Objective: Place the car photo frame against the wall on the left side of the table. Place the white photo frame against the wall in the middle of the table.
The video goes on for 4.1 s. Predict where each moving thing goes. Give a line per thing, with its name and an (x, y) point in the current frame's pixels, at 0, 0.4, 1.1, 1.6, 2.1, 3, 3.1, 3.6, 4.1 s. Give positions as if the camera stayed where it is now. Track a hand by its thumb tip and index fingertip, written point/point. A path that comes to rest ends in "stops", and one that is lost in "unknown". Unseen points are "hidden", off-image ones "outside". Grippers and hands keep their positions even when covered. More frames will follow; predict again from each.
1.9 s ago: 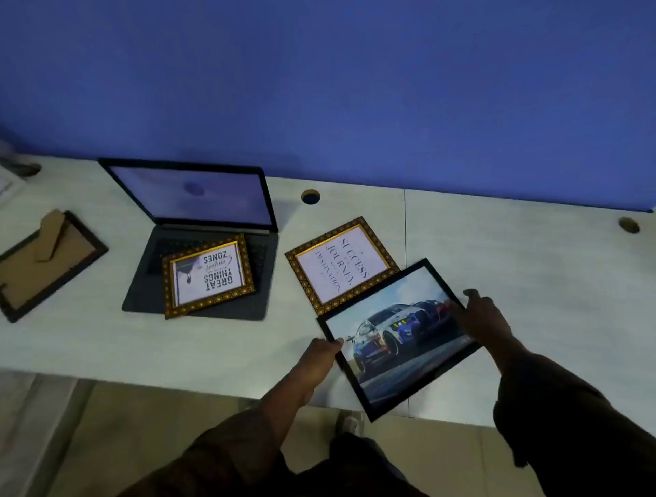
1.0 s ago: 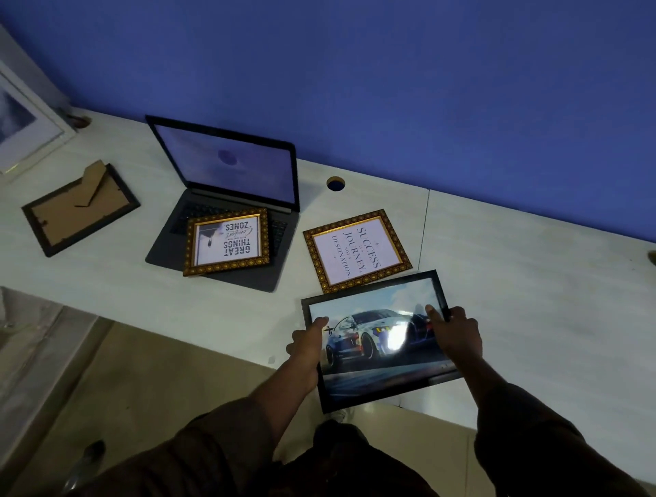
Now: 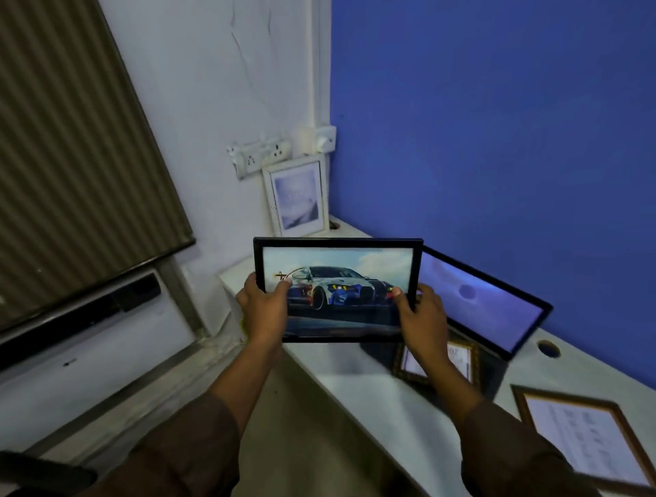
black-framed car photo: (337, 290) (329, 205) (393, 212) (406, 247) (410, 253) (404, 232) (396, 231) stops
white patterned 'Small Steps' photo frame: (297, 197) (297, 197) (297, 197) (297, 197) (297, 197) (297, 197) (297, 197) (297, 197) (304, 219)
left hand: (287, 280)/(263, 272) (286, 193)/(261, 176) (350, 186)/(352, 176) (367, 205)/(371, 202) (373, 208)/(372, 205) (356, 207)/(347, 206) (345, 209)/(334, 207) (280, 206)/(269, 206) (277, 214)/(276, 219)
right hand: (397, 285)/(406, 286) (391, 196)/(399, 193) (425, 187)/(431, 198) (426, 221)/(431, 234) (425, 228)/(429, 240) (407, 203)/(428, 205) (394, 199)/(415, 198) (332, 184)/(349, 182) (322, 193)/(328, 186)

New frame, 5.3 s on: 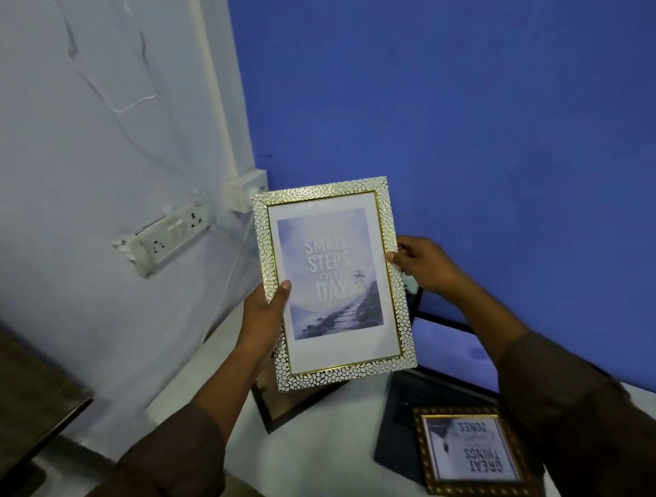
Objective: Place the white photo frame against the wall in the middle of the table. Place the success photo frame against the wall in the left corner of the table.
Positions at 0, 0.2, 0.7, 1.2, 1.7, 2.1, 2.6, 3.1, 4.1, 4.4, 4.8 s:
white patterned 'Small Steps' photo frame: (333, 282) (395, 286) (523, 323) outside outside outside (647, 353) stops
gold 'Success is a Journey' photo frame: (635, 483) (635, 483) (635, 483) (635, 483) (635, 483) (635, 483) (635, 483) (635, 483) outside outside outside
left hand: (287, 282)/(292, 278) (346, 276)/(351, 276) (466, 276)/(464, 309) outside/(635, 316) outside (643, 333)/(628, 340) (633, 339)/(606, 343) (639, 419)/(599, 404) outside outside/(627, 491) outside/(634, 447)
right hand: (387, 253)/(389, 258) (461, 260)/(459, 266) (621, 314)/(616, 322) outside outside outside outside outside outside outside outside

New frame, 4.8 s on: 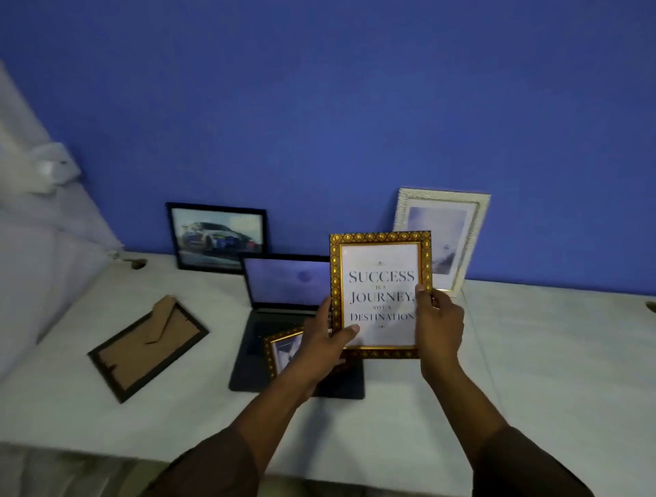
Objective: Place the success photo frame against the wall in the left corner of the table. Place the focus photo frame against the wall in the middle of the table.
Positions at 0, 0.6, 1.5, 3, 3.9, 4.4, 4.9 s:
gold 'Success is a Journey' photo frame: (381, 294) (136, 297) (103, 278) (79, 282) stops
dark brown 'Stay Focused' photo frame: (148, 348) (148, 348) (148, 348) (148, 348) (148, 347) (127, 323) (111, 290)
left hand: (357, 326)/(348, 295) (61, 349)/(39, 324) (59, 297)/(43, 291) (61, 307)/(33, 312) (97, 341)/(105, 354) (77, 322)/(88, 326) (56, 279)/(69, 283)
right hand: (422, 283)/(412, 294) (152, 289)/(150, 292) (93, 248)/(103, 257) (95, 270)/(118, 256) (162, 327)/(184, 313) (140, 311)/(153, 305) (128, 286)/(126, 283)

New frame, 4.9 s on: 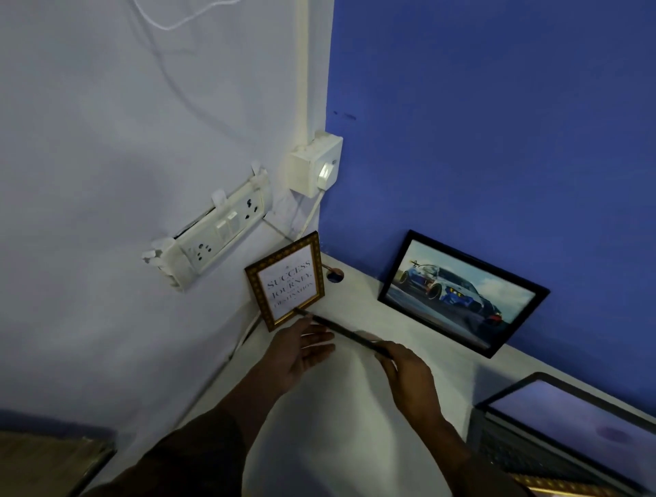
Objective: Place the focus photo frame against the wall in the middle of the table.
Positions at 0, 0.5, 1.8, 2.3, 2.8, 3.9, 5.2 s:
dark brown 'Stay Focused' photo frame: (343, 333) (383, 329) outside outside outside outside outside
left hand: (313, 319)/(324, 329) (317, 338)/(331, 357) outside outside outside outside outside
right hand: (380, 354)/(374, 344) (425, 344)/(417, 341) outside outside outside outside outside

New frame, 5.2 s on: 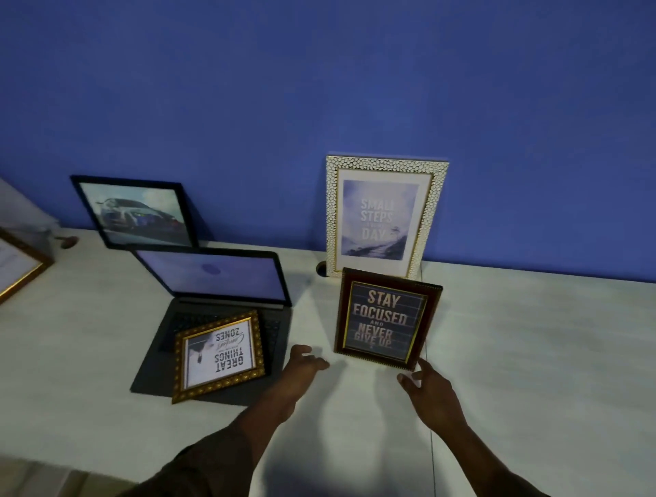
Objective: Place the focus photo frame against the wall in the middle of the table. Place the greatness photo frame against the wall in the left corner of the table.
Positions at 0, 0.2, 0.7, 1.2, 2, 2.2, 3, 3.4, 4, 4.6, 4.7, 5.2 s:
gold 'Great Things' photo frame: (218, 356) (218, 356) (218, 356) (228, 353) (233, 350) (217, 341) (93, 367) (2, 345) (9, 322) (46, 300) (47, 300) (76, 305)
left hand: (327, 362)/(314, 352) (311, 367)/(300, 351) (178, 387)/(176, 371) (110, 401)/(121, 388) (174, 379)/(178, 372) (168, 372)/(169, 368) outside outside outside outside outside outside/(7, 289)
right hand: (399, 372)/(410, 357) (379, 380)/(392, 372) (248, 383)/(274, 362) (216, 360)/(231, 347) (234, 339)/(241, 321) (217, 325)/(215, 321) outside outside outside outside/(1, 258) outside (30, 265)/(41, 263)

